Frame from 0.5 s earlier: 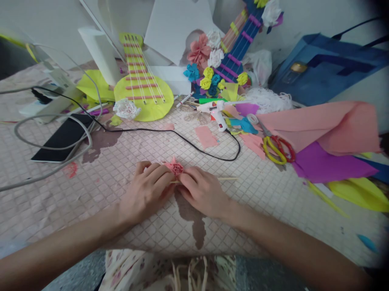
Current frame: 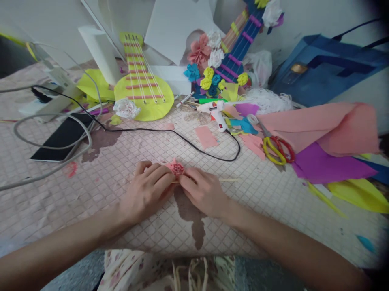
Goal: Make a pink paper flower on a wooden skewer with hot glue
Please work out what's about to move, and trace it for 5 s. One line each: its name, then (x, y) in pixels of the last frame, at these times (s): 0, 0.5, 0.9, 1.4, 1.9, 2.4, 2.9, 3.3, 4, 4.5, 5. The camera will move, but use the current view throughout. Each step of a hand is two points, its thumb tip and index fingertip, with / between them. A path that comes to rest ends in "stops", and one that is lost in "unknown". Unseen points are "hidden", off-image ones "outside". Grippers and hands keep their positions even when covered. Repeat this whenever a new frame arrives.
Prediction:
pink paper flower: (176, 168) (177, 169) (177, 170) (177, 173) (177, 172) (176, 173) (176, 174) (177, 176) stops
right hand: (183, 182)/(179, 182) (183, 182)/(180, 180) (183, 184)/(182, 185) (182, 185)/(181, 187) (182, 186)/(182, 186) (183, 185)/(181, 187) (182, 185)/(182, 185) (182, 188)/(181, 188) (182, 189)/(178, 186) (182, 187)/(179, 185) (181, 190)/(179, 191)

